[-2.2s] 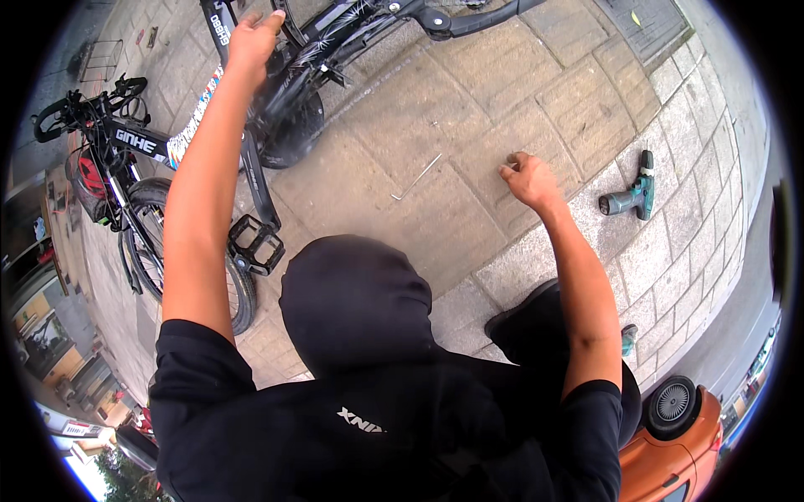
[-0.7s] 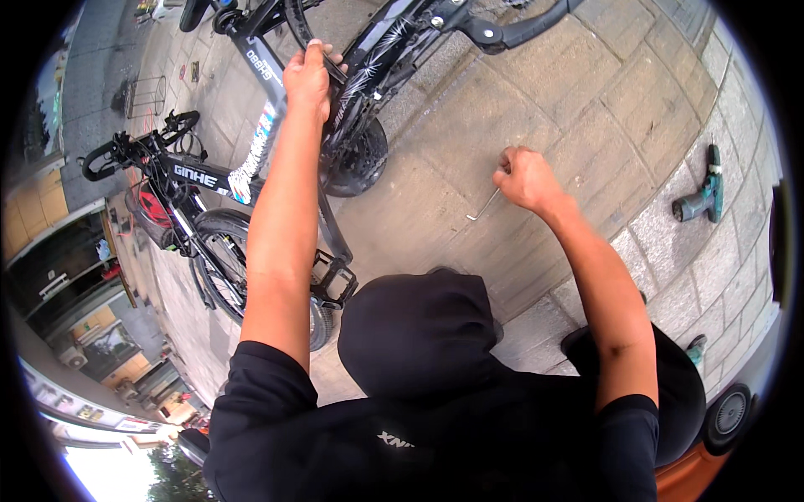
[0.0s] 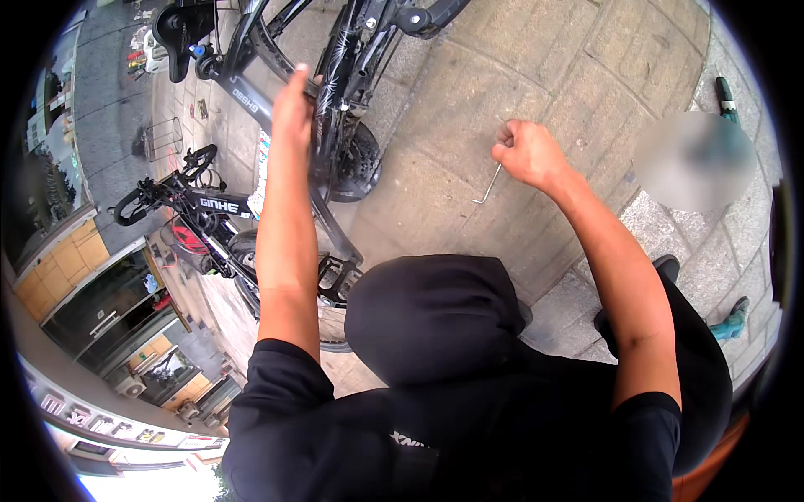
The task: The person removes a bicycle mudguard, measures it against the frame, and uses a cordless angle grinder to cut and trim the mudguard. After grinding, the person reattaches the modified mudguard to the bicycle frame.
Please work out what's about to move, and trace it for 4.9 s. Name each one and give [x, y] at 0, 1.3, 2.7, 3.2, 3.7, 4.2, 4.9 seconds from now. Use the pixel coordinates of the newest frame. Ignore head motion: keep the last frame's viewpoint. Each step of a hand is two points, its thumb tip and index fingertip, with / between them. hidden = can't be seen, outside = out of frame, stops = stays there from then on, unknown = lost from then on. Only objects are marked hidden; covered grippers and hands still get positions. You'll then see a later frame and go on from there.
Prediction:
left hand: [301, 69]/[312, 74] [313, 88]/[308, 86] [307, 84]/[306, 78] [319, 80]/[304, 69] [340, 61]/[315, 57] [335, 61]/[336, 57] [325, 82]/[325, 74]
right hand: [500, 148]/[509, 143] [495, 157]/[499, 154] [434, 176]/[432, 185] [285, 103]/[314, 87] [292, 73]/[322, 60] [280, 66]/[302, 57] [294, 80]/[296, 77]

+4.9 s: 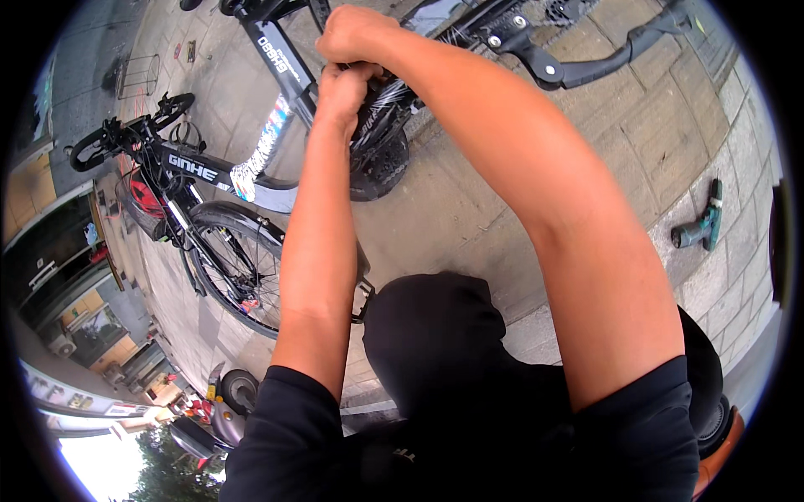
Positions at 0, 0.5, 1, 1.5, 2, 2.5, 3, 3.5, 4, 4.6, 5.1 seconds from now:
black curved bicycle mudguard: [319, 10] [315, 15] [311, 21] [307, 26] [296, 27] [301, 22] [305, 16] [299, 13] [298, 12] [288, 17] [295, 21]
left hand: [374, 66]/[374, 56] [352, 56]/[343, 45] [364, 71]/[369, 66] [349, 66]/[347, 72] [311, 62]/[324, 73] [322, 65]/[341, 74] [336, 60]/[337, 73] [288, 19]/[306, 37] [286, 22]/[306, 37] outside/[291, 5] [277, 18]/[301, 26]
right hand: [336, 51]/[335, 47] [325, 46]/[325, 43] [335, 63]/[337, 67] [460, 177]/[454, 177] [502, 209]/[494, 213] [502, 199]/[496, 202] [510, 209]/[506, 207] [525, 201]/[522, 198] [536, 177]/[535, 174] [544, 194]/[541, 192] [539, 203]/[532, 199]

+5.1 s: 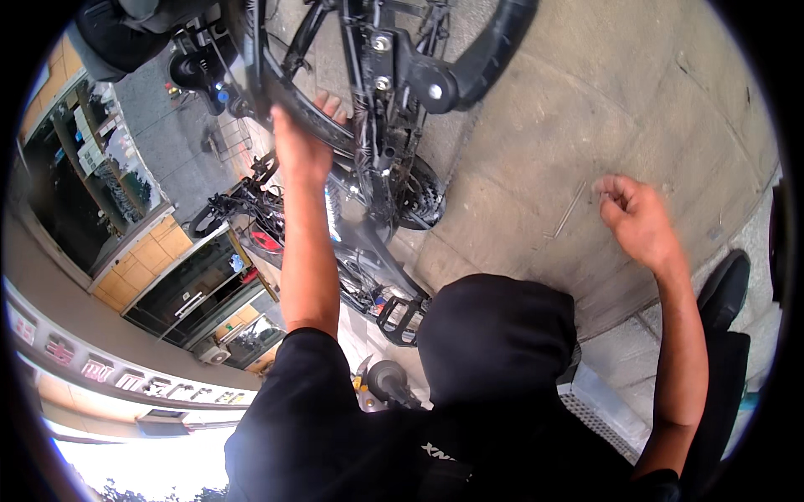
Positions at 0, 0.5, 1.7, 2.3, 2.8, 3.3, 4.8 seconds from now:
left hand: [273, 108]/[305, 93] [270, 99]/[291, 87] [238, 96]/[294, 77] [239, 98]/[292, 77] [236, 90]/[258, 99] [245, 36]/[264, 44] [251, 39]/[265, 42]
right hand: [607, 202]/[601, 194] [596, 204]/[591, 201] [599, 209]/[596, 206] [602, 210]/[598, 207] [600, 208]/[596, 207] [590, 212]/[589, 212] [435, 171]/[420, 160]

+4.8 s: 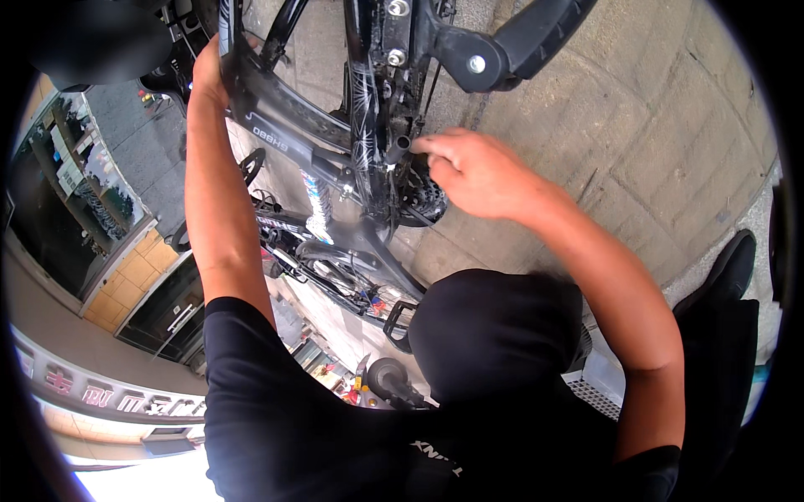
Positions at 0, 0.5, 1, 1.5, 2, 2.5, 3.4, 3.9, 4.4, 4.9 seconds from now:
black curved bicycle mudguard: [274, 95] [275, 93] [273, 93] [272, 93] [273, 90] [274, 87] [274, 88] [276, 86] [281, 81] [291, 73]
left hand: [228, 30]/[243, 33] [207, 25]/[247, 31] [208, 27]/[248, 35] [207, 28]/[247, 32] [212, 24]/[249, 30] [213, 24]/[252, 31] [215, 24]/[251, 31] [218, 21]/[255, 29] [221, 18]/[253, 26] [204, 35]/[209, 39]
right hand: [440, 161]/[421, 151] [415, 154]/[404, 152] [420, 154]/[402, 151] [419, 156]/[402, 153] [417, 152]/[402, 149] [402, 165]/[405, 147] [421, 153]/[406, 146] [423, 155]/[407, 146] [440, 151]/[445, 147] [535, 184]/[526, 171]

